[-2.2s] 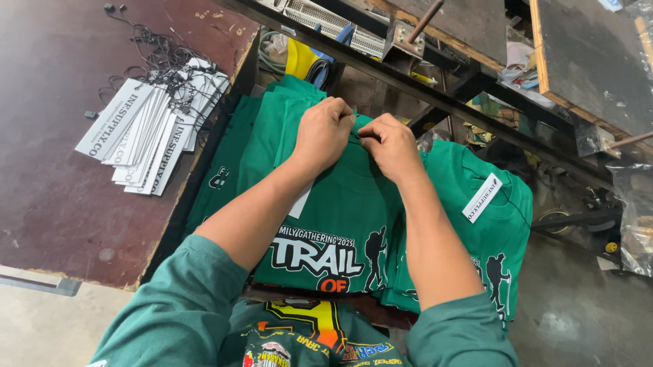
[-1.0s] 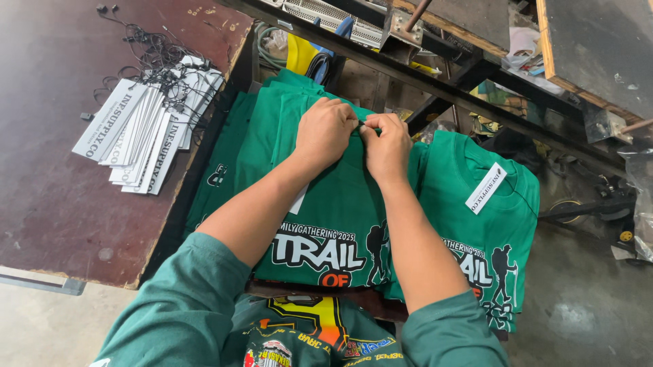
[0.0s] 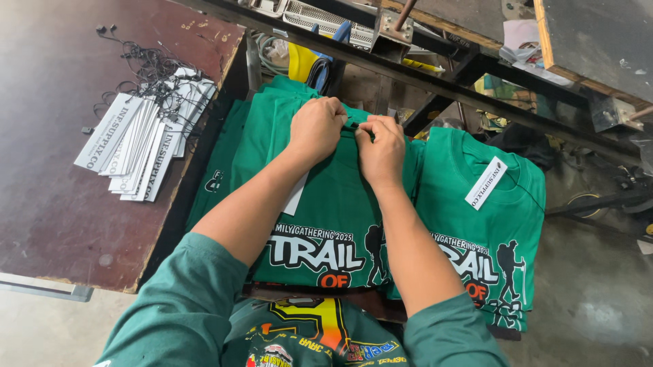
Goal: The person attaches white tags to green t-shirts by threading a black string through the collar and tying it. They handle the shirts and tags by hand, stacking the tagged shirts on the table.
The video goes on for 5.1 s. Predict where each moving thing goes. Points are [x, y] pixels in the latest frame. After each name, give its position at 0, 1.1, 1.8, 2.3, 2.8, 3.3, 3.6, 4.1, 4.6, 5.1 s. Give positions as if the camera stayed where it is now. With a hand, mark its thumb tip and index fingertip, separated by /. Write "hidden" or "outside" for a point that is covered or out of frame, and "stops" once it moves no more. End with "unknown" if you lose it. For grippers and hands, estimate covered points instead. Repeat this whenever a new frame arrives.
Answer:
left hand: [344, 119]/[339, 121] [344, 120]/[341, 121] [344, 121]/[341, 122] [345, 124]/[342, 125] [347, 125]/[345, 124] [350, 126]/[347, 125] [351, 124]/[350, 120] [351, 126]/[349, 126] [351, 122]/[349, 125] [353, 110]/[354, 110]
right hand: [359, 132]/[362, 131] [364, 128]/[365, 131] [362, 128]/[363, 130] [360, 129]/[362, 131] [359, 129]/[361, 131] [356, 130]/[360, 128] [361, 126]/[364, 127] [362, 129]/[364, 128] [360, 128]/[361, 126] [381, 120]/[377, 121]

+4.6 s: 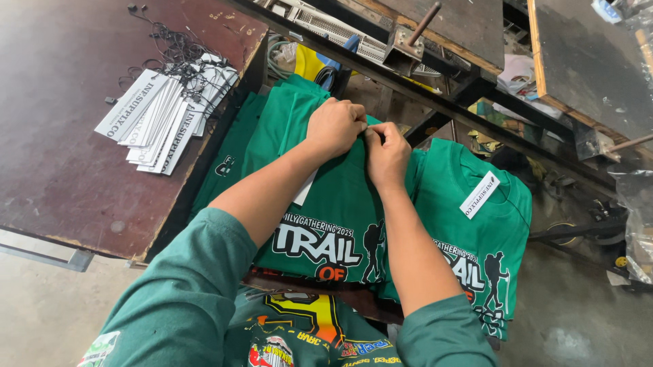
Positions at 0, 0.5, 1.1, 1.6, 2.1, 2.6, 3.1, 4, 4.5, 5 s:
green printed t-shirt: [332, 198] [335, 193] [345, 191] [344, 195] [355, 199] [359, 199] [355, 195] [486, 231] [480, 229] [480, 224]
white tag with black string: [304, 183] [304, 176] [341, 150] [355, 155] [359, 159] [361, 159] [358, 157] [456, 167] [459, 173] [469, 178]
left hand: [361, 126]/[358, 128] [364, 114]/[365, 115] [401, 277]/[400, 220] [389, 254]/[384, 246] [400, 255]/[403, 245] [407, 280]/[409, 266] [376, 275]/[395, 249] [512, 305]/[523, 294] [487, 301]/[489, 264] [447, 307]/[467, 268]
right hand: [369, 132]/[370, 130] [390, 127]/[385, 127] [452, 179]/[448, 178] [445, 192]/[437, 185] [441, 178]/[439, 181] [433, 157]/[430, 156] [422, 165]/[419, 164] [543, 215]/[539, 211] [532, 223]/[531, 219] [475, 189]/[480, 171]

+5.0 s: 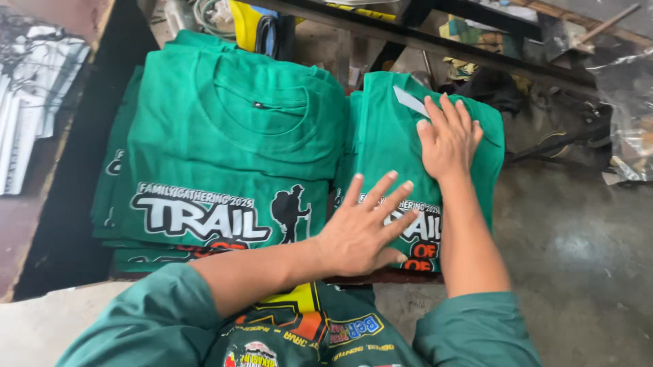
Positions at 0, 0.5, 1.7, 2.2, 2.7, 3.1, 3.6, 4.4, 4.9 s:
white tag with black string: outside outside outside outside outside outside outside [159, 76] [198, 103]
left hand: [404, 259]/[417, 214] [288, 206]/[282, 170] outside outside outside outside outside [150, 42]/[157, 41] [191, 74]/[196, 72]
right hand: [424, 122]/[428, 99] [448, 116]/[466, 88] [4, 76]/outside outside outside outside outside [204, 111]/[205, 111] [230, 120]/[227, 113]

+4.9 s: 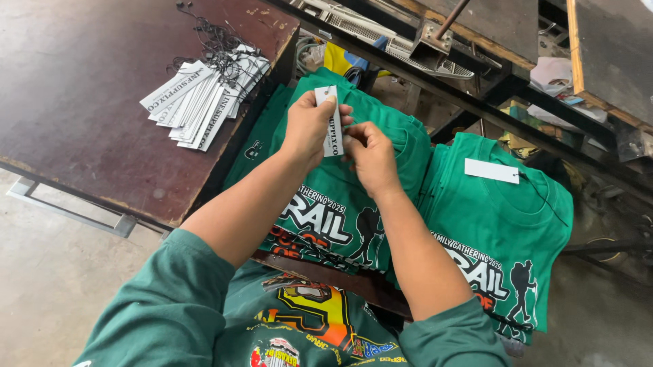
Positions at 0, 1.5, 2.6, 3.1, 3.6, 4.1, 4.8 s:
white tag with black string: [330, 121] [299, 149] [291, 154] stops
left hand: [333, 99]/[334, 99] [379, 148]/[381, 139] [362, 122]/[357, 121] stops
right hand: [345, 139]/[344, 134] [381, 136]/[389, 134] [378, 136]/[381, 136] stops

